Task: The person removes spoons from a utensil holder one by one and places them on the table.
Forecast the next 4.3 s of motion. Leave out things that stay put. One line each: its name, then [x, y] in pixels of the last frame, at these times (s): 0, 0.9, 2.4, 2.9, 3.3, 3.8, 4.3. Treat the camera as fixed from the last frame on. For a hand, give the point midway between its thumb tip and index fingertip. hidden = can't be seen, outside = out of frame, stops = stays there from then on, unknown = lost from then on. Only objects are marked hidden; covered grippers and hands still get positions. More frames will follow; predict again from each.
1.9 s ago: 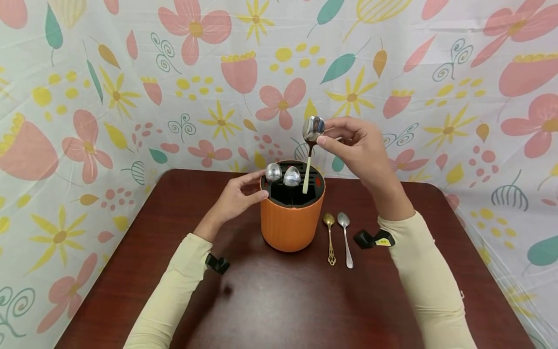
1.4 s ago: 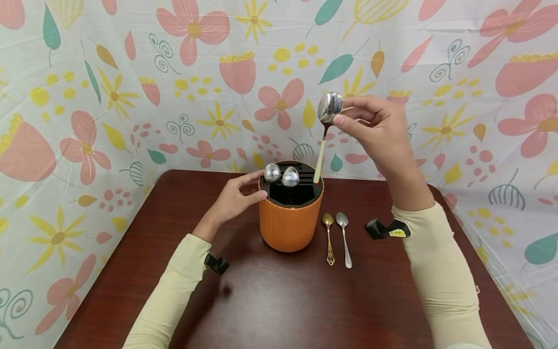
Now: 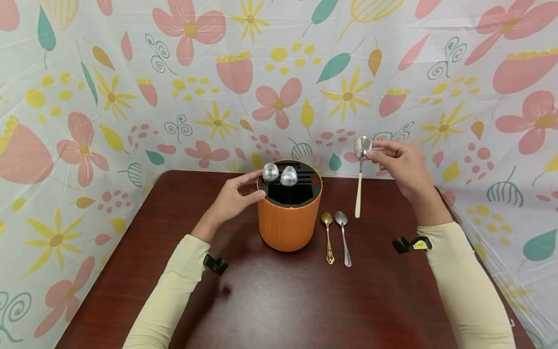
spoon with cream handle: [360, 175] [366, 207] [365, 236] [364, 238] stops
right hand: [375, 148] [378, 181] [374, 209] [372, 212] [372, 214] stops

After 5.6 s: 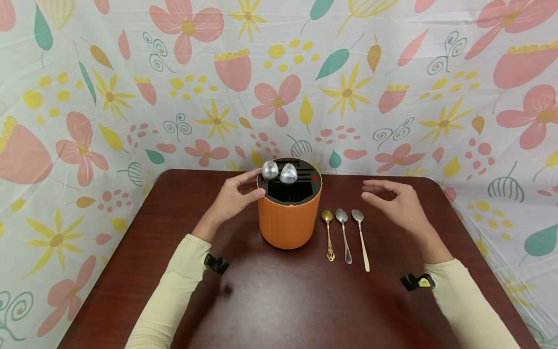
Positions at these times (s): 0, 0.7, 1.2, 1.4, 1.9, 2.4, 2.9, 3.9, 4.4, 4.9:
right hand: [372, 190] [350, 162] [322, 158] [316, 158] [309, 162] [307, 167] [305, 166] [301, 169] [300, 168] [300, 164]

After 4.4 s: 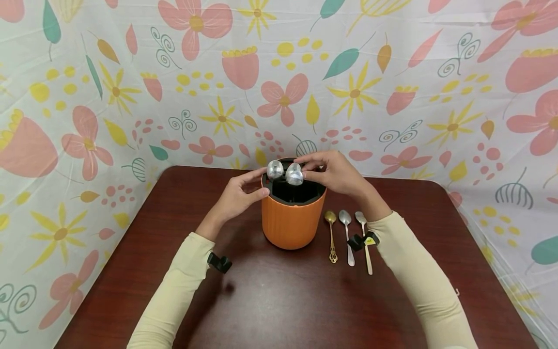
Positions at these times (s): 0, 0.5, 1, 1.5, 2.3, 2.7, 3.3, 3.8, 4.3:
spoon with white handle: [294, 168] [293, 167] [293, 167] [294, 165] [292, 164] [294, 156] [301, 139] [332, 128] [363, 134]
right hand: [306, 168] [306, 164] [308, 156] [310, 148] [308, 134] [312, 126] [322, 106] [355, 93] [385, 100]

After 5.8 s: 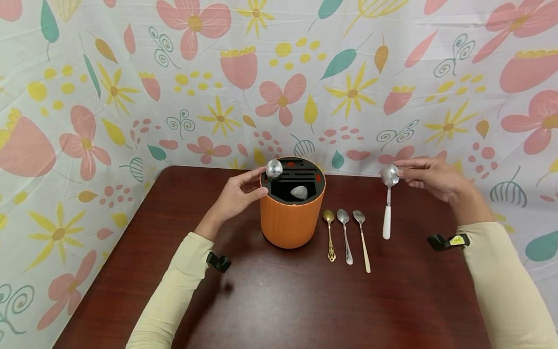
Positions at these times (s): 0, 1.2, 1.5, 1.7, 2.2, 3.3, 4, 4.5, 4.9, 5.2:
spoon with white handle: [388, 201] [393, 232] [395, 234] [392, 236] [386, 238] [385, 243] [386, 250] stops
right hand: [404, 169] [397, 203] [396, 204] [395, 205] [392, 207] [387, 210] [391, 210] [397, 210] [396, 196] [393, 181]

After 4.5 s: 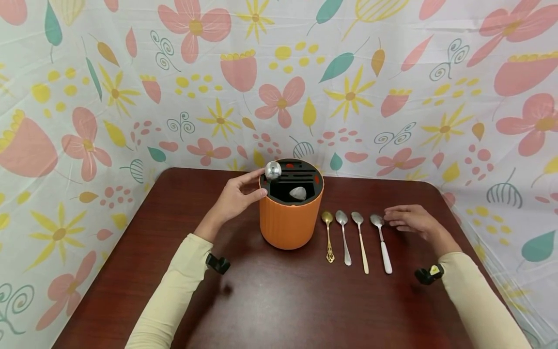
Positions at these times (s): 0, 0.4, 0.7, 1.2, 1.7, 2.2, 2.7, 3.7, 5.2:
large all-silver spoon: [297, 194] [297, 194] [297, 194] [297, 194] [297, 194] [297, 194] [297, 194] [295, 192] [295, 173]
right hand: [395, 211] [394, 197] [390, 182] [367, 172] [331, 187] [319, 193] [314, 193] [310, 193] [315, 158]

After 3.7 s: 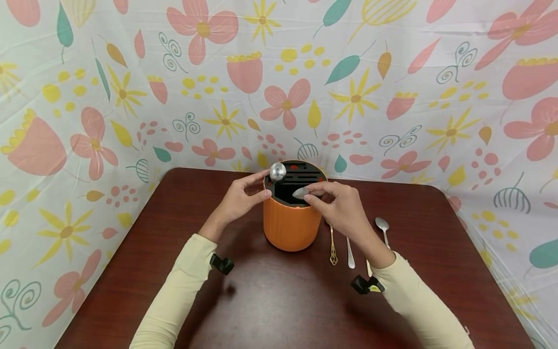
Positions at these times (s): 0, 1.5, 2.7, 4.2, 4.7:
large all-silver spoon: [300, 194] [300, 175] [344, 147] [411, 214] [414, 231]
right hand: [314, 195] [320, 160] [368, 115] [419, 184] [419, 201]

